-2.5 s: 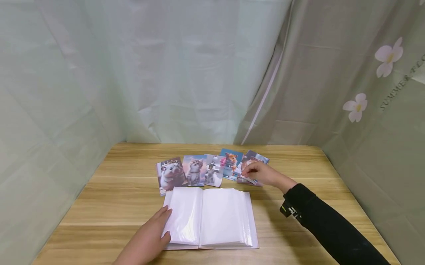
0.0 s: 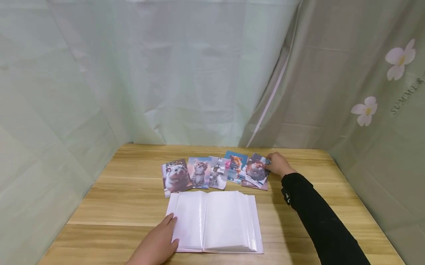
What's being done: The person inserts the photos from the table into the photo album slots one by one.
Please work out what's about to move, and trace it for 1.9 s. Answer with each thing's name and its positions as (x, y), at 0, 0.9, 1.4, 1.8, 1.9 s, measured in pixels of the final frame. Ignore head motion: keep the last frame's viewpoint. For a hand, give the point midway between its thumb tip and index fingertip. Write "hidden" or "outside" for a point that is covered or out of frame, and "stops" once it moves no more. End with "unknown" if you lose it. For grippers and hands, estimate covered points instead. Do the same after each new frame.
orange hamster photo: (256, 170) (258, 167) (258, 162) (254, 158) (250, 157)
left hand: (169, 231) (170, 231) (171, 230) (181, 226) (186, 225)
right hand: (258, 163) (263, 154) (263, 147) (259, 142) (256, 141)

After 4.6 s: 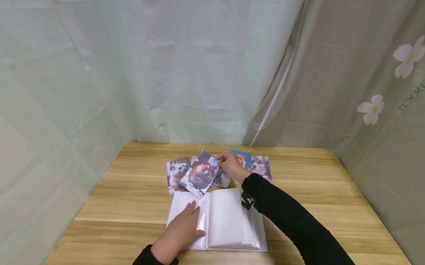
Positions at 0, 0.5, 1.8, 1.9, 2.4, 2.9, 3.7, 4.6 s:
orange hamster photo: (201, 174) (204, 174) (196, 187) (196, 188) (196, 193) (195, 200) (194, 208) (193, 210)
left hand: (194, 222) (194, 222) (194, 222) (194, 222) (194, 222) (195, 223) (195, 223) (196, 232)
right hand: (209, 162) (210, 161) (196, 169) (196, 170) (195, 177) (194, 183) (195, 188) (191, 187)

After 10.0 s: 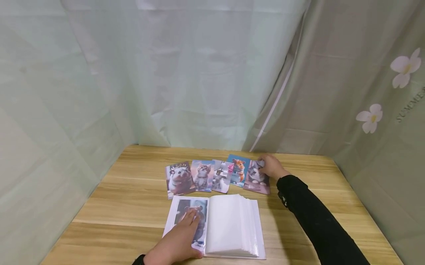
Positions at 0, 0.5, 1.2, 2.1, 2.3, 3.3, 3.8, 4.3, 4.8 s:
pink photo of a gray and white cat: (258, 177) (259, 179) (263, 177) (258, 168) (254, 168) (228, 166) (222, 169) (222, 172) (223, 175)
left hand: (194, 237) (194, 237) (194, 237) (205, 233) (210, 231) (214, 233) stops
right hand: (253, 166) (259, 166) (264, 161) (259, 151) (256, 150) (234, 153) (230, 159) (229, 161) (229, 163)

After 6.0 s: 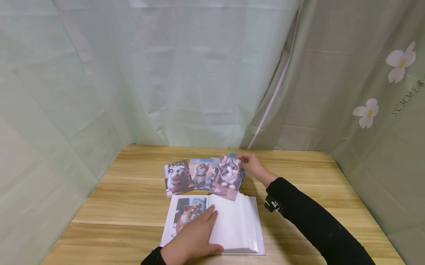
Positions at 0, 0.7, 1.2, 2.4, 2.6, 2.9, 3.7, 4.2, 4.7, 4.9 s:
pink photo of a gray and white cat: (227, 177) (225, 177) (225, 180) (225, 196) (225, 199) (225, 202) (225, 207) (225, 207) stops
right hand: (230, 162) (224, 160) (222, 162) (219, 178) (219, 179) (220, 182) (219, 186) (218, 184) (217, 185) (217, 187)

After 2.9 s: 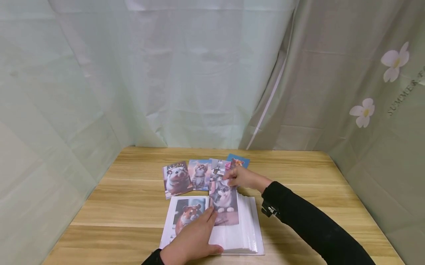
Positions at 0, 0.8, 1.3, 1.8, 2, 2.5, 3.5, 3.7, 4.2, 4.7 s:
pink photo of a gray and white cat: (224, 202) (224, 207) (224, 208) (224, 209) (224, 211) (223, 216) stops
right hand: (218, 183) (218, 187) (217, 184) (215, 186) (215, 187) (215, 191) stops

